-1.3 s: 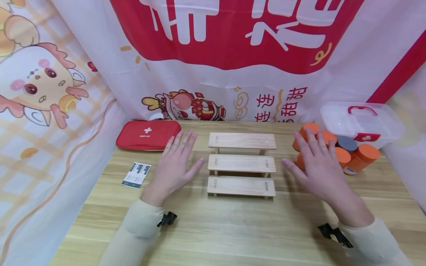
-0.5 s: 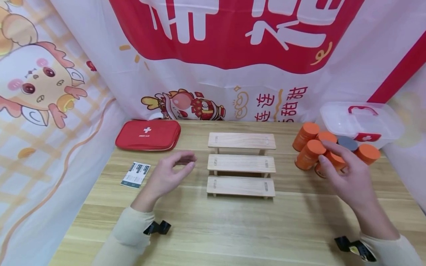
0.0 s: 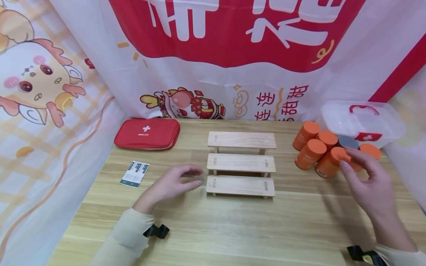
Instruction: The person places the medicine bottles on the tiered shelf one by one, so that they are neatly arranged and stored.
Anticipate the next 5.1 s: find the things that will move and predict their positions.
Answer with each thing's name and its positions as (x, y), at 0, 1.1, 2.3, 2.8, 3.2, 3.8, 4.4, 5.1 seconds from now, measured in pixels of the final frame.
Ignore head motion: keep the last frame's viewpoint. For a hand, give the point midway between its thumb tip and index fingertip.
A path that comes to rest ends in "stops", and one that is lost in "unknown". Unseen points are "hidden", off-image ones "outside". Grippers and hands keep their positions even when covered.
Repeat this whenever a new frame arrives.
orange medicine bottle: (332, 162) (332, 162) (330, 162) (335, 164) (338, 163) (338, 158) (314, 149) (271, 134)
left hand: (199, 176) (207, 182) stops
right hand: (338, 155) (338, 157) (337, 157) (342, 158) (345, 158) (345, 151) (322, 140) (280, 128)

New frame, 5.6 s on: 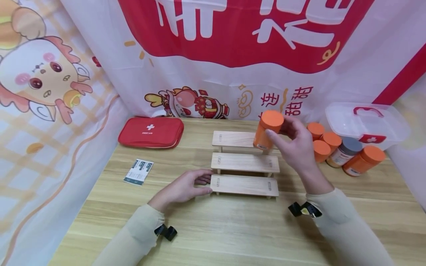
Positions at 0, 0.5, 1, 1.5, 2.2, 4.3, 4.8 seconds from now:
orange medicine bottle: (268, 131) (251, 128) (239, 125) (233, 125) stops
right hand: (268, 123) (252, 121) (238, 118) (231, 118) (230, 118) (303, 153) (316, 158)

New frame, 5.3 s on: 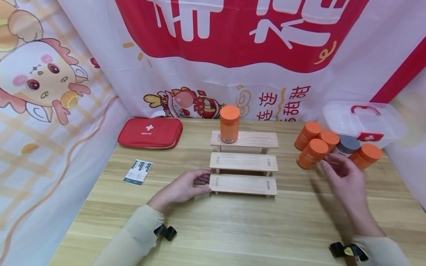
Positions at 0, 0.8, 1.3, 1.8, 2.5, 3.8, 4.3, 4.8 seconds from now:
orange medicine bottle: (312, 154) (312, 154) (311, 153) (310, 155) (309, 157) (306, 143) (297, 132) (278, 126)
right hand: (322, 157) (315, 149) (314, 149) (313, 150) (313, 151) (309, 137) (300, 124) (280, 117)

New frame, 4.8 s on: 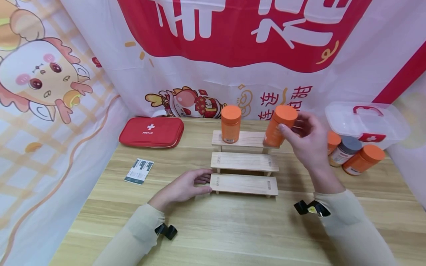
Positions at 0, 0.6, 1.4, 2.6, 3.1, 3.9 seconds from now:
orange medicine bottle: (280, 126) (263, 125) stops
right hand: (282, 117) (263, 117) (263, 119) (287, 128) (314, 138) (372, 153)

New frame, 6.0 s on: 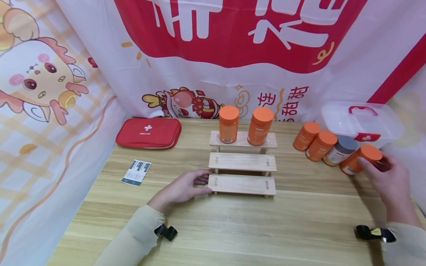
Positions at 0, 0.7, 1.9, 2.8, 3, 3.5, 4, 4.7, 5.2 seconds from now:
orange medicine bottle with white label: (361, 161) (365, 167) (350, 160) (325, 156) (318, 156) (301, 155) (279, 154) (251, 152) (236, 151)

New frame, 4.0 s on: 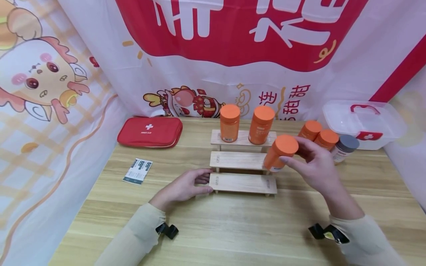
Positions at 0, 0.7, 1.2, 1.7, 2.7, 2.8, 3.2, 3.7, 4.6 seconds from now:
orange medicine bottle with white label: (280, 153) (252, 150) (237, 150) (231, 149) stops
right hand: (280, 148) (252, 146) (235, 145) (229, 144) (227, 143) (227, 143) (233, 149) (257, 153) (320, 154)

